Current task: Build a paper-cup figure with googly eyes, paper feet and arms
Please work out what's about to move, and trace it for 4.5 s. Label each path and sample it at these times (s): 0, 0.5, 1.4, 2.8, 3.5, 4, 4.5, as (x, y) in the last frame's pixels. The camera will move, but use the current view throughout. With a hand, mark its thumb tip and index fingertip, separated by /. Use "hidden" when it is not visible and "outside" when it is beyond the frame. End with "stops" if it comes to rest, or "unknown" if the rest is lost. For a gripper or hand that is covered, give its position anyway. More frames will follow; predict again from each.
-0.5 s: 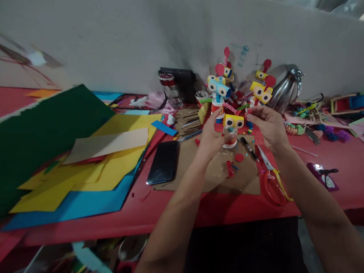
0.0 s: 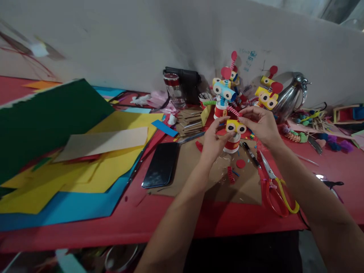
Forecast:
thin red folded-paper spring: (239, 116) (236, 117) (237, 118) (223, 164) (235, 163) (236, 159) (238, 163)
yellow hot glue gun: (286, 155) (286, 155) (286, 155) (286, 155) (286, 154) (303, 157) (277, 171)
left hand: (234, 133)/(230, 119) (235, 132)/(230, 119) (236, 135)/(229, 119) (224, 166)/(223, 167) (237, 164)/(234, 159) (234, 161)/(235, 158) (239, 163)/(236, 160)
right hand: (235, 119)/(238, 116) (233, 120)/(234, 117) (237, 119)/(235, 118) (251, 185)/(241, 185) (282, 159)/(287, 156) (289, 159)/(289, 156) (275, 174)/(268, 183)

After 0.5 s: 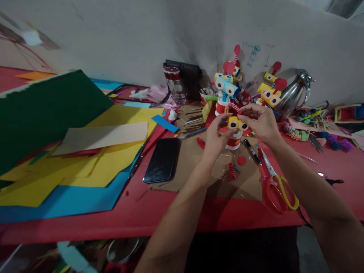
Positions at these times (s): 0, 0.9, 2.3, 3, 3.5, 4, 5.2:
thin red folded-paper spring: (239, 114) (240, 115) (224, 161) (237, 160) (238, 156) (240, 160) (240, 160)
yellow hot glue gun: (287, 153) (287, 153) (287, 153) (286, 153) (305, 155) (280, 168) (276, 167)
left hand: (238, 129)/(233, 116) (238, 132)/(232, 116) (225, 163)/(224, 164) (239, 161)/(236, 156) (236, 158)/(236, 155) (240, 160)/(238, 157) (242, 163)/(238, 158)
right hand: (236, 117)/(237, 114) (240, 116)/(238, 115) (252, 182)/(242, 182) (282, 157)/(287, 155) (291, 158)/(291, 155) (277, 172)/(269, 180) (272, 172)/(268, 177)

